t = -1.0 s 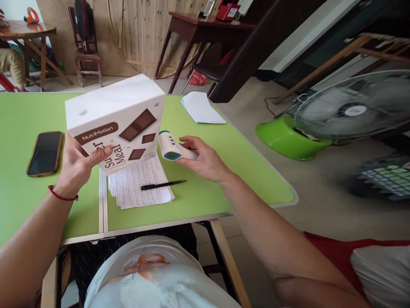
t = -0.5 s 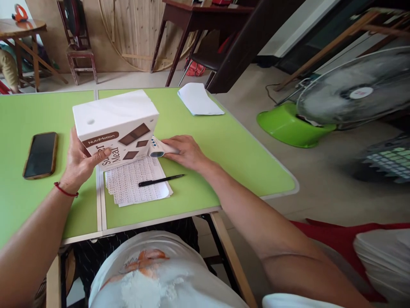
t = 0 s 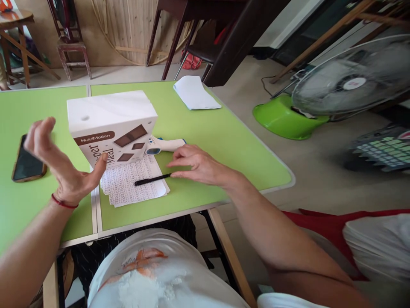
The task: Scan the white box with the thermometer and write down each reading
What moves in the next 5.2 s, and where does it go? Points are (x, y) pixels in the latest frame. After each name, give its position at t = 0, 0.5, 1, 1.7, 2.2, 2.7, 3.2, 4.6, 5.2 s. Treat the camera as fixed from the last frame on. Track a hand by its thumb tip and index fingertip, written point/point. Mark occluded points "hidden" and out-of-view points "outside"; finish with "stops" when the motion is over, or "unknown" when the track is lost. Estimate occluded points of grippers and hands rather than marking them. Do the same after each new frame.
black pen: (156, 179) (211, 152) (191, 160) (187, 162) (187, 162) (188, 161) (188, 160) (190, 161) (194, 163)
left hand: (105, 155)/(60, 122) (145, 186)/(152, 179) (151, 190)/(154, 180) stops
right hand: (169, 173)/(166, 168) (174, 156)/(177, 155) (164, 161)/(168, 165) (162, 163)/(166, 167) (162, 163)/(166, 167) (163, 163)/(167, 167) (164, 162)/(168, 166) (165, 162)/(169, 165) (167, 158)/(170, 157)

